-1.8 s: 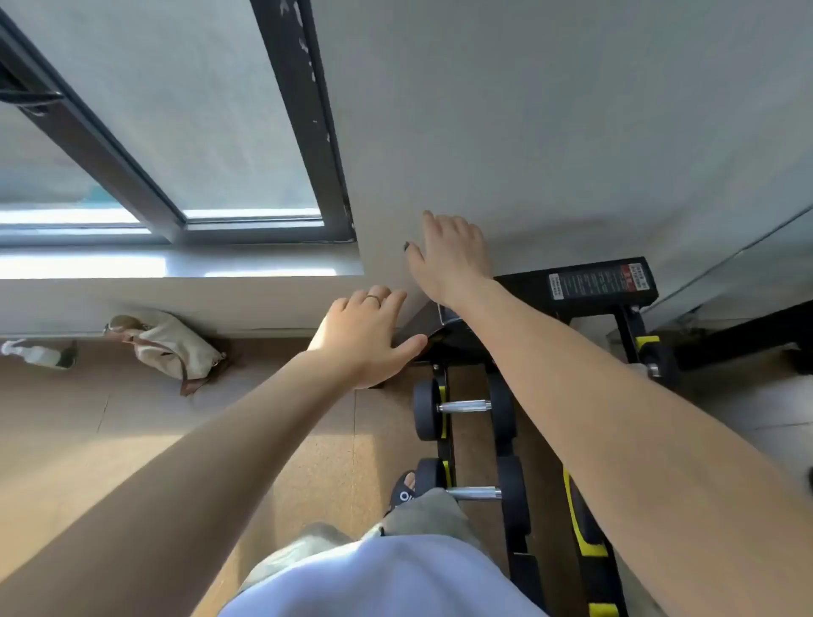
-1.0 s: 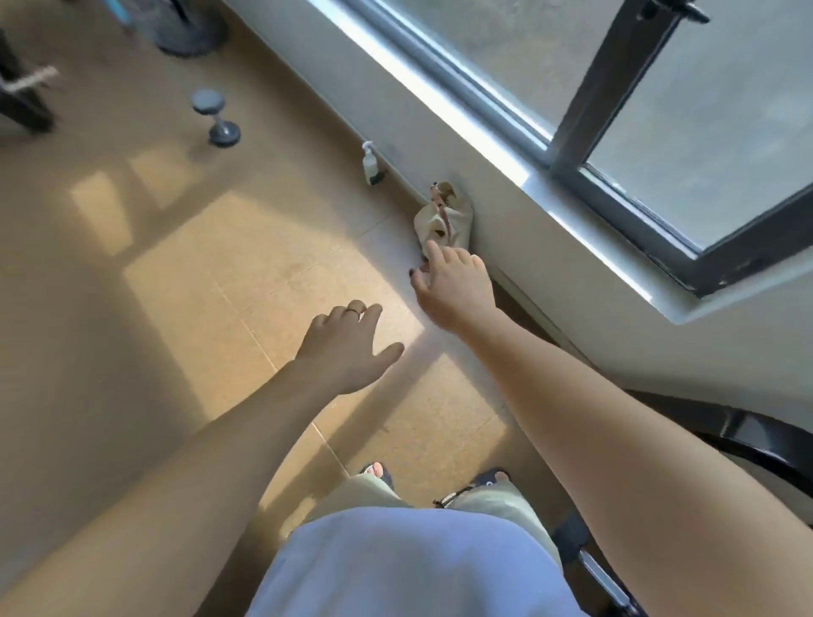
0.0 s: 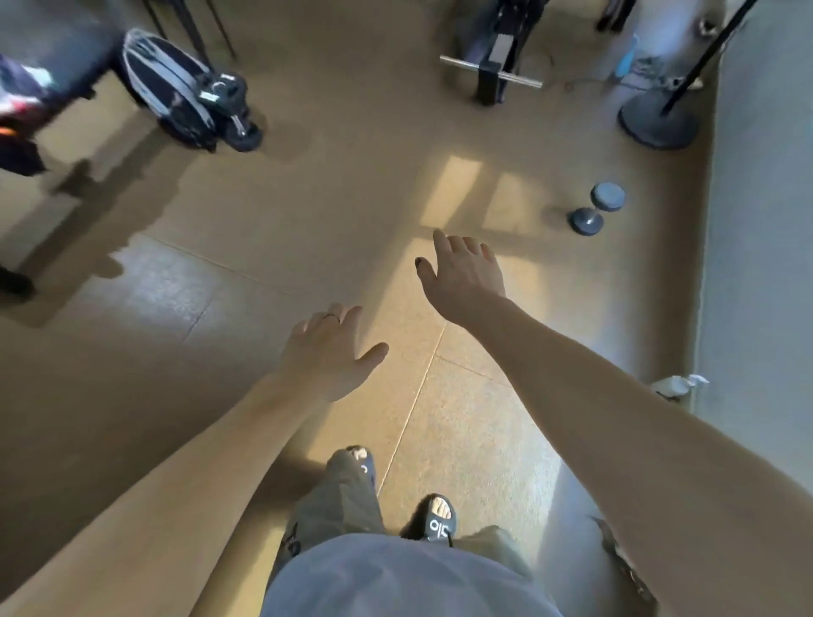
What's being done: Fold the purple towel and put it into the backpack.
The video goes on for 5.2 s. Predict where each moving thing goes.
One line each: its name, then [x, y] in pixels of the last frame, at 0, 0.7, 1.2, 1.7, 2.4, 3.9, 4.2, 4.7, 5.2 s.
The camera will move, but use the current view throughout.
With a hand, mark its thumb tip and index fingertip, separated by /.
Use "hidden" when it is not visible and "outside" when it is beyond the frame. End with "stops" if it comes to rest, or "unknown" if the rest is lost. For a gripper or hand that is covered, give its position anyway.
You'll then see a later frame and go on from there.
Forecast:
purple towel: [18, 76] [18, 76] [18, 76] [18, 76] [18, 76] outside [11, 41] [59, 20] [78, 17]
left hand: [383, 339]/[358, 304] [242, 93]/[228, 90] outside outside outside [32, 64]/[28, 64] [49, 42]/[46, 39] [82, 10]/[81, 17] [80, 41]/[81, 61]
right hand: [423, 258]/[439, 234] [256, 46]/[272, 45] outside outside outside [8, 60]/[1, 65] [30, 42]/[31, 36] [67, 11]/[57, 7] [79, 0]/[71, 3]

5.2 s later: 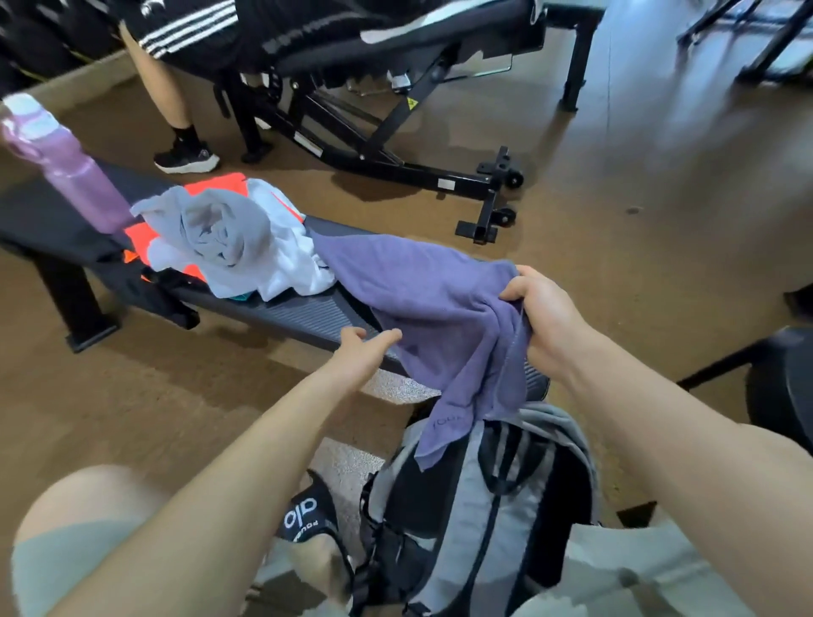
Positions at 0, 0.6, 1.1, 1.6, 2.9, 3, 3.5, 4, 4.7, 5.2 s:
purple towel: [438, 318] [459, 329] [457, 320] [436, 320] [453, 317] [456, 315] [467, 318] [488, 302] [487, 328] [491, 295]
left hand: [399, 328]/[368, 332] [429, 333]/[400, 341] [401, 259]/[413, 256] [382, 249]/[391, 255] [428, 282]/[425, 238] [431, 292]/[429, 239] [454, 281]/[436, 276] [432, 274]/[418, 279] [467, 261]/[448, 265] [438, 237]/[422, 253]
right hand: [500, 304]/[488, 283] [543, 333]/[527, 311] [530, 257]/[522, 253] [506, 274]/[502, 282] [449, 265]/[458, 268] [454, 259]/[463, 264] [467, 254]/[460, 250] [542, 222]/[539, 222] [485, 274]/[489, 269] [535, 262]/[535, 245]

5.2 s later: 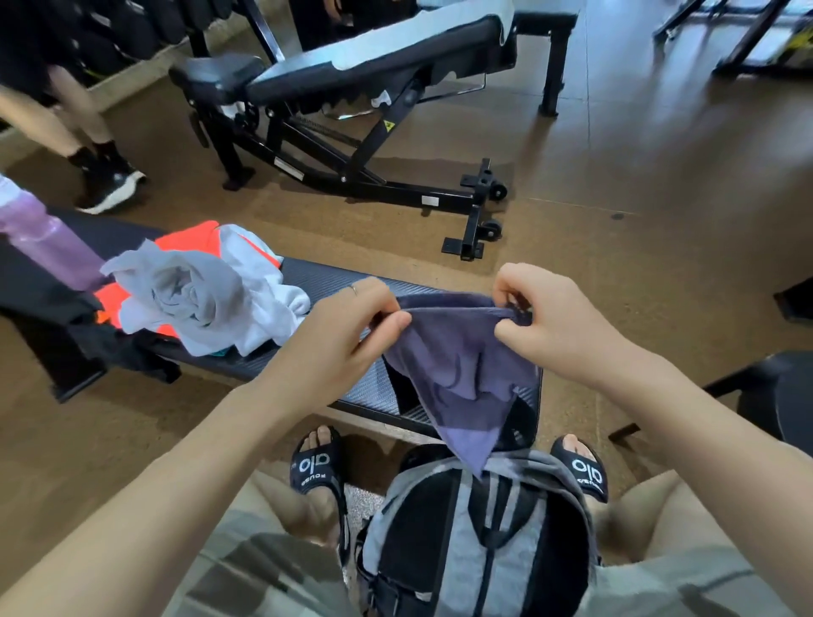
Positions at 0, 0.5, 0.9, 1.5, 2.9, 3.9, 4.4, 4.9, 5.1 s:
purple towel: [464, 363] [446, 379] [446, 382] [454, 370] [450, 324] [425, 314] [413, 277] [412, 222] [409, 179]
left hand: [403, 313]/[388, 330] [411, 304]/[400, 311] [418, 301]/[409, 303] [426, 298]/[428, 291] [342, 304]/[338, 302] [291, 241]/[305, 232] [280, 224]/[291, 219] [283, 147]/[300, 141] [283, 164]/[296, 161]
right hand: [507, 325]/[506, 309] [441, 311]/[443, 310] [440, 311]/[430, 305] [446, 284]/[446, 281] [583, 243]/[590, 237] [573, 252]/[563, 228] [553, 226]/[543, 223] [529, 139]/[524, 133] [538, 156]/[532, 152]

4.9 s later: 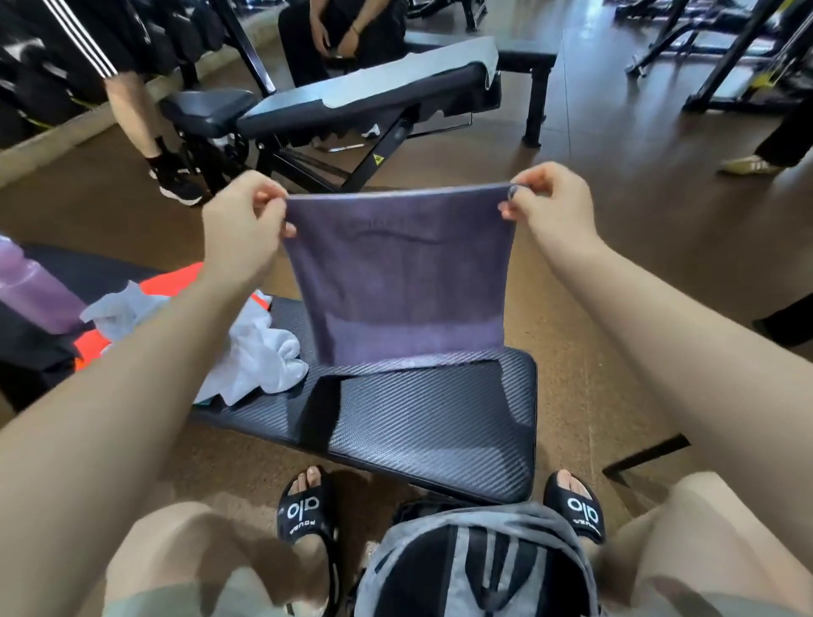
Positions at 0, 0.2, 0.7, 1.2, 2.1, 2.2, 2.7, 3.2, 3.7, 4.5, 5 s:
purple towel: [404, 276] [401, 236] [418, 387] [416, 401] [412, 397] [413, 397] [414, 396] [412, 394] [435, 394] [438, 412] [418, 396]
left hand: [274, 203]/[291, 197] [273, 222]/[287, 219] [317, 447]/[315, 450] [291, 480]/[307, 464] [376, 476]/[389, 476] [378, 475]/[394, 475] [421, 492]/[428, 480] [474, 509]/[487, 500] [480, 509]/[487, 511] [433, 542]/[436, 541] [339, 438]/[338, 424]
right hand: [519, 196]/[514, 190] [528, 213]/[523, 211] [505, 467]/[501, 468] [503, 496]/[503, 494] [496, 502]/[494, 504] [495, 503]/[495, 504] [494, 408]/[498, 410] [494, 336]/[502, 334] [536, 343]/[531, 339] [563, 369]/[556, 365] [467, 321]/[462, 322]

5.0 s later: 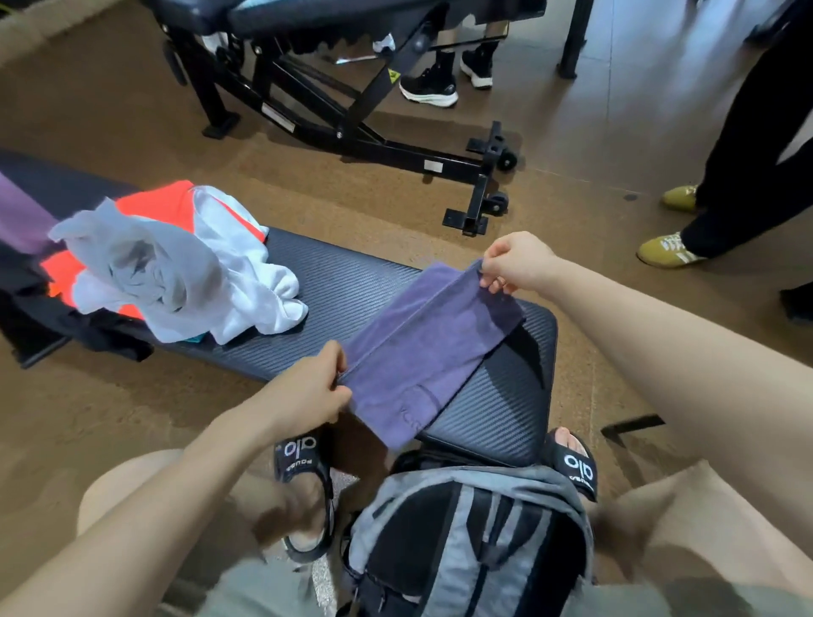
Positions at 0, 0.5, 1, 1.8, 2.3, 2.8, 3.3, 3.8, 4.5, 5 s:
purple towel: [429, 350] [415, 351] [408, 347] [425, 340] [406, 351] [401, 348] [399, 350] [410, 330] [411, 333] [406, 345]
left hand: [340, 390]/[340, 375] [322, 374]/[320, 376] [313, 353]/[309, 361] [354, 395]/[351, 394] [315, 369]/[317, 371] [311, 364]/[315, 364] [319, 352]/[311, 355] [326, 342]/[316, 347] [335, 330]/[328, 334] [344, 330]/[331, 329]
right hand: [489, 270]/[483, 272] [449, 260]/[456, 267] [449, 250]/[454, 257] [506, 257]/[509, 265] [446, 254]/[448, 259] [446, 251]/[450, 254] [445, 256]/[452, 250] [370, 370]/[376, 350] [360, 350]/[371, 312] [412, 295]/[429, 264]

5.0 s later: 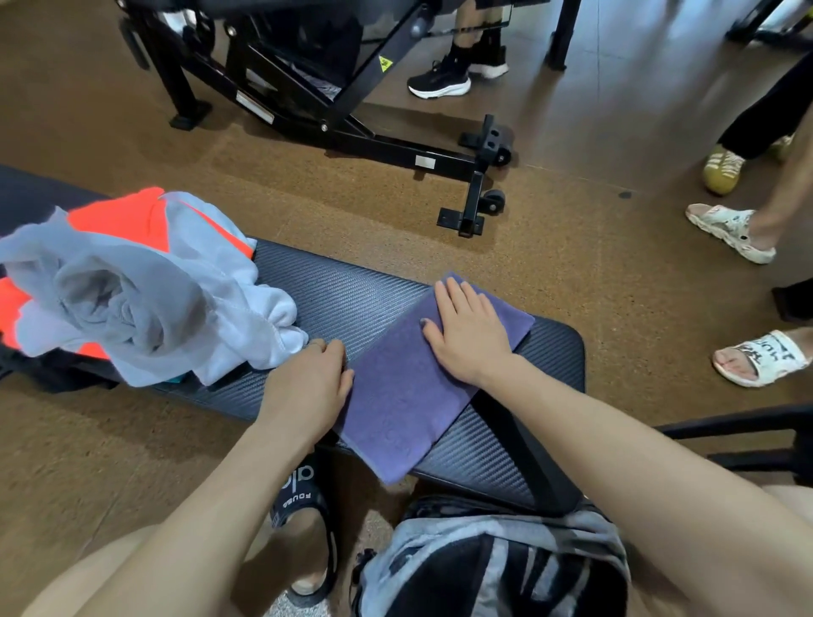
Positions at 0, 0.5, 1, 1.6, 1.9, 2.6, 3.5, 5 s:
purple towel: [422, 375] [420, 374] [434, 368] [452, 412] [451, 411] [457, 407] [450, 387] [450, 385]
left hand: [352, 362]/[337, 361] [351, 357]/[335, 355] [344, 378]/[326, 386] [388, 494]/[399, 476] [381, 491]/[398, 483] [382, 490]/[404, 474] [396, 403]/[372, 440] [433, 477]/[421, 429]
right hand: [426, 318]/[441, 281] [480, 331]/[492, 292] [400, 466]/[384, 446] [494, 536]/[458, 475] [480, 526]/[452, 468] [496, 480]/[476, 451] [499, 409]/[508, 439] [487, 472]/[481, 433]

